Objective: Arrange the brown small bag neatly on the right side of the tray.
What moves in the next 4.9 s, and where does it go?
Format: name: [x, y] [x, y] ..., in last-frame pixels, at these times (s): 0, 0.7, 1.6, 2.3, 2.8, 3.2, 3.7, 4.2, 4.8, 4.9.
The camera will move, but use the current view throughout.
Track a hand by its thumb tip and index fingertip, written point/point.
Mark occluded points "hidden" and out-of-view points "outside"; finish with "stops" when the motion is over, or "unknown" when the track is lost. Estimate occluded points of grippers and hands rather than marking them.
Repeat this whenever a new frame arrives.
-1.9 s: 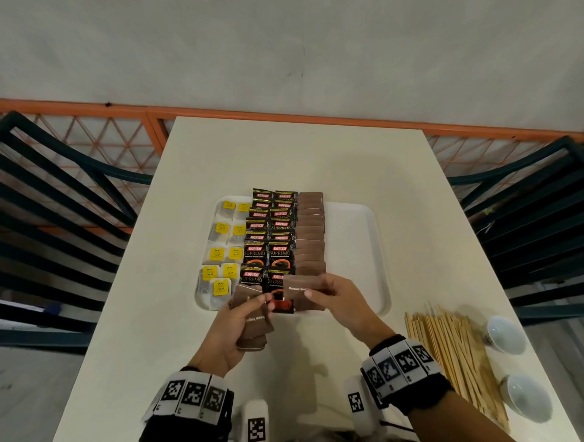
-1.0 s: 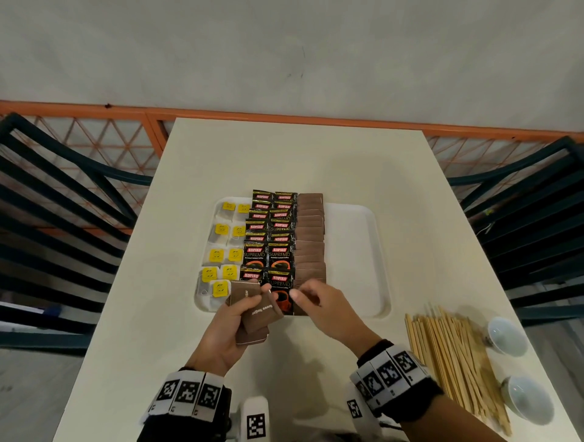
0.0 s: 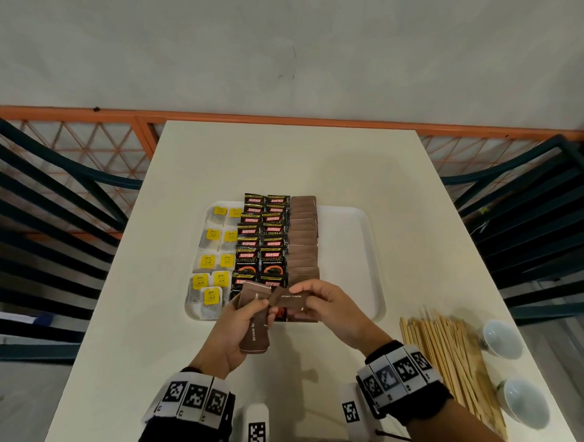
brown sugar packet: [290, 299] [305, 273] hidden hidden hidden [303, 286] stops
brown sugar packet: hidden hidden [268, 281] [289, 287] [287, 273] [306, 251] [304, 256] [300, 261] [305, 242] [305, 242]
brown sugar packet: hidden hidden hidden hidden hidden hidden hidden [258, 276] [279, 269] [282, 267]
brown sugar packet: [255, 326] [252, 314] [260, 322] [260, 313] [256, 310] [252, 308] [256, 308] [259, 315] [259, 309] [260, 306]
left hand: [268, 301]/[270, 293] [256, 286]/[265, 282] [272, 288]/[276, 283] [277, 286]/[276, 276] [271, 285]/[270, 279] [253, 275]/[259, 268] [263, 279]/[267, 276] [269, 277]/[270, 272] [273, 274]/[276, 272] [272, 269]/[277, 268]
right hand: [302, 300]/[288, 293] [311, 271]/[316, 264] [273, 287]/[271, 277] [291, 281]/[286, 271] [299, 272]/[293, 265] [317, 256]/[319, 253] [314, 260]/[314, 258] [310, 264]/[313, 261] [290, 269]/[289, 269] [293, 266]/[291, 265]

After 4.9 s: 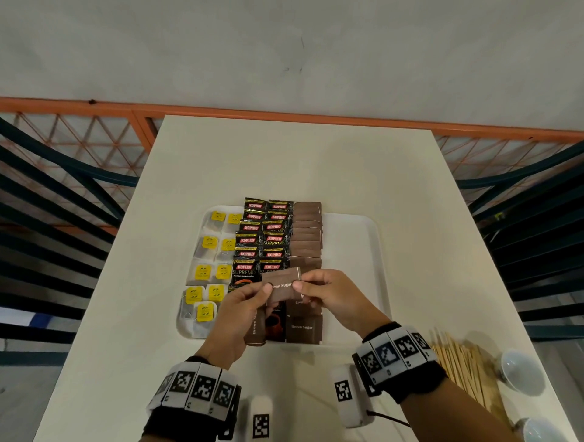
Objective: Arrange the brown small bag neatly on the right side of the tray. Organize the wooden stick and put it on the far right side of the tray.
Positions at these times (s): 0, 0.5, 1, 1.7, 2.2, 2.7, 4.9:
brown sugar packet: [281, 284] [302, 257] [301, 261] [302, 266] stops
brown sugar packet: [256, 328] [257, 306] [265, 298] [299, 256] [306, 234] hidden [312, 262]
left hand: [270, 287]/[276, 285] [262, 286]/[265, 268] [268, 275]/[265, 259] [283, 260]/[291, 251] [249, 269]/[256, 260] unknown
right hand: [293, 284]/[292, 283] [312, 253]/[308, 256] [312, 258]/[323, 253] [312, 254]/[310, 250] [317, 235]/[324, 227] unknown

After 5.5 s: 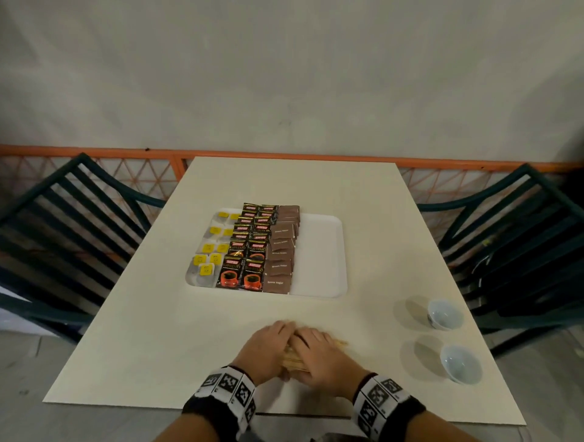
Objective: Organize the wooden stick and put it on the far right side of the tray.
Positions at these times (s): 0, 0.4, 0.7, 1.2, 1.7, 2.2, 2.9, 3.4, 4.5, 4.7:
bundle of wooden sticks: [297, 353] [292, 352] [293, 356] [293, 357] [292, 360] [293, 353] hidden hidden [306, 312] [299, 314]
left hand: [289, 374]/[295, 320] [282, 361]/[290, 335] [282, 361]/[287, 338] [283, 361]/[286, 342] [281, 361]/[287, 343] [281, 349]/[288, 338] [315, 282]/[319, 273] [327, 306]/[330, 298] [297, 276]/[296, 263] [301, 283]/[301, 290]
right hand: [288, 369]/[284, 331] [299, 362]/[292, 333] [300, 361]/[298, 349] [297, 364]/[296, 353] [299, 374]/[298, 359] [294, 365]/[291, 346] [282, 322]/[283, 310] [295, 312]/[289, 318] [290, 308]/[291, 301] [280, 309]/[278, 301]

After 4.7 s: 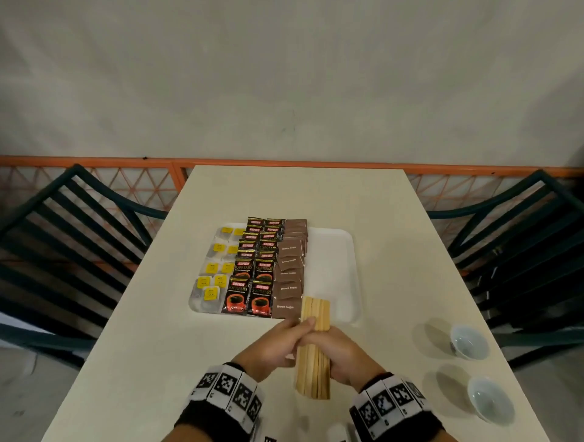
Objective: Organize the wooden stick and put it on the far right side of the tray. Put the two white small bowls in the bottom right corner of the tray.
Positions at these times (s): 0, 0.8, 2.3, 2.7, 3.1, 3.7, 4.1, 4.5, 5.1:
bundle of wooden sticks: [314, 347] [327, 303] [331, 287] [330, 286] [303, 215] stops
white plastic tray: [278, 271] [278, 271] [278, 271] [278, 271] [278, 271] [279, 272] [279, 269] [269, 239] [262, 216]
left hand: [316, 316]/[315, 319] [334, 270]/[336, 275] [324, 269]/[327, 259] [344, 314]/[346, 301] [313, 291]/[303, 283] [210, 317]/[199, 292] [204, 317]/[200, 296] [198, 281]/[199, 266] [195, 246]/[198, 241]
right hand: [293, 342]/[290, 332] [316, 282]/[309, 278] [351, 249]/[346, 249] [350, 254]/[339, 246] [354, 256]/[357, 243] [336, 328]/[350, 300] [335, 319]/[345, 303] [322, 277]/[334, 276] [310, 252]/[323, 239]

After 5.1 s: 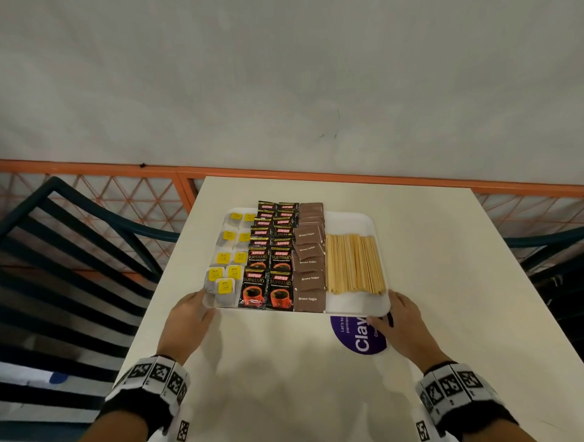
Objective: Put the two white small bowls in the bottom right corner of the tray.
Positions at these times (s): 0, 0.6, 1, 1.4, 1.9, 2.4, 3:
small white bowl: outside outside outside outside outside [479, 372] [407, 285]
small white bowl: outside outside outside outside outside outside [423, 251]
left hand: [211, 309]/[213, 299] [232, 323]/[228, 300] [442, 434]/[451, 421] outside outside [517, 403]/[486, 346] [426, 295]/[403, 262]
right hand: [367, 319]/[382, 297] [389, 347]/[402, 319] outside outside outside outside [416, 266]/[422, 234]

